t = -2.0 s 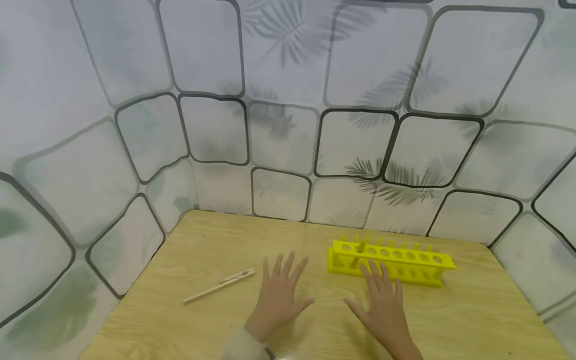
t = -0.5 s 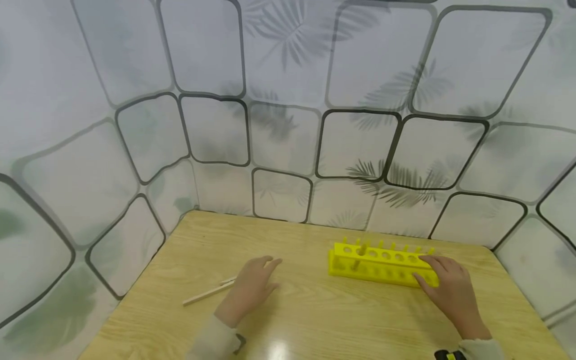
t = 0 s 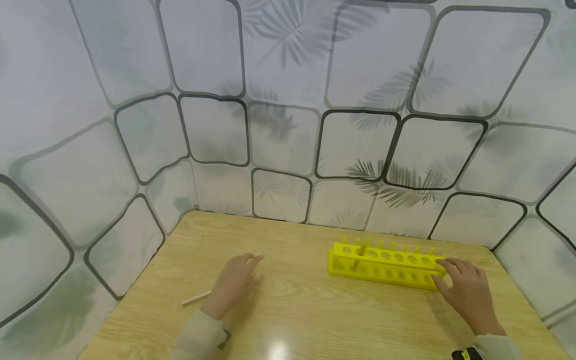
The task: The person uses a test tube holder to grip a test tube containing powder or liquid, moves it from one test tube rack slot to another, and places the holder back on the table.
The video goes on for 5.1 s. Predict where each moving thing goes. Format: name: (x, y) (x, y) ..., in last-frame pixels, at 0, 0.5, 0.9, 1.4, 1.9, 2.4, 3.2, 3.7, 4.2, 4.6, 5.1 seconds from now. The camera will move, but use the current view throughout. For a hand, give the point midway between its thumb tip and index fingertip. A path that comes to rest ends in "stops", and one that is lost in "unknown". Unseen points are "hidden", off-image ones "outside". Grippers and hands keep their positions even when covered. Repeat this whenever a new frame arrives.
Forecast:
wooden test tube holder: (203, 296) (203, 296) (203, 296) (203, 296) (232, 279) (239, 274) (242, 272) (255, 259) (269, 259) (268, 265) (266, 265)
left hand: (261, 266) (252, 271) (249, 275) (246, 277) (238, 277) (226, 282) (225, 282) (238, 273) (250, 272) stops

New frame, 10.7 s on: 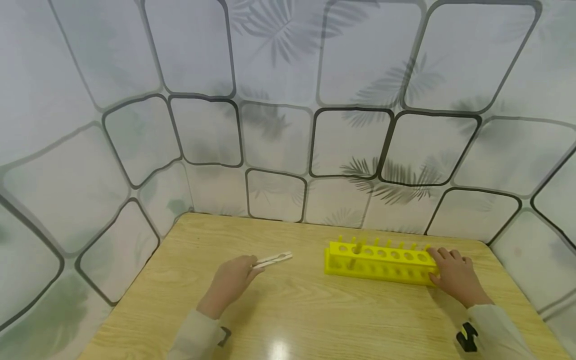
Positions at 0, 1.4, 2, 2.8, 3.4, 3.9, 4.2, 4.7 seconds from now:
wooden test tube holder: (265, 262) (285, 259) (284, 255) (293, 253) (306, 249) (315, 247) (319, 244) (327, 240)
left hand: (259, 269) (277, 266) (279, 259) (286, 257) (299, 253) (308, 250) (311, 248) (318, 244)

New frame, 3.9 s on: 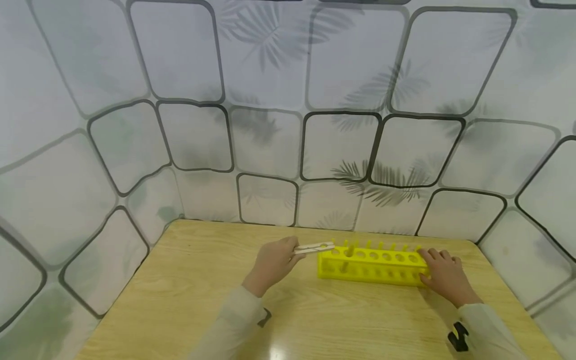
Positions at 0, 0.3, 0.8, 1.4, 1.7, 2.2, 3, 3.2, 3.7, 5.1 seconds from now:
wooden test tube holder: (307, 249) (311, 246) (319, 242) (320, 234) (326, 230) (332, 228) (340, 230) (340, 230) (343, 233) (342, 239)
left hand: (300, 252) (303, 250) (310, 247) (311, 241) (317, 236) (324, 235) (332, 237) (332, 237) (334, 240) (334, 244)

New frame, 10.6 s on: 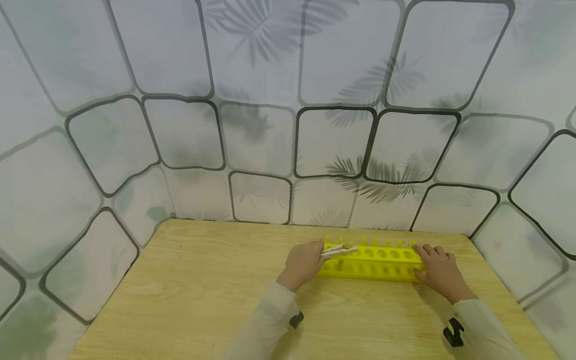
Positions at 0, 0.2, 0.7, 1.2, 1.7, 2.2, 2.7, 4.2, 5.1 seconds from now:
wooden test tube holder: (332, 251) (332, 251) (332, 251) (332, 251) (332, 251) (332, 250) (331, 250) (333, 242) (334, 236)
test tube with brown powder: (344, 252) (344, 252) (344, 252) (344, 252) (343, 252) (344, 251) (344, 251) (347, 242) (347, 237)
left hand: (325, 256) (325, 256) (325, 256) (325, 256) (324, 255) (325, 255) (324, 253) (325, 246) (324, 242)

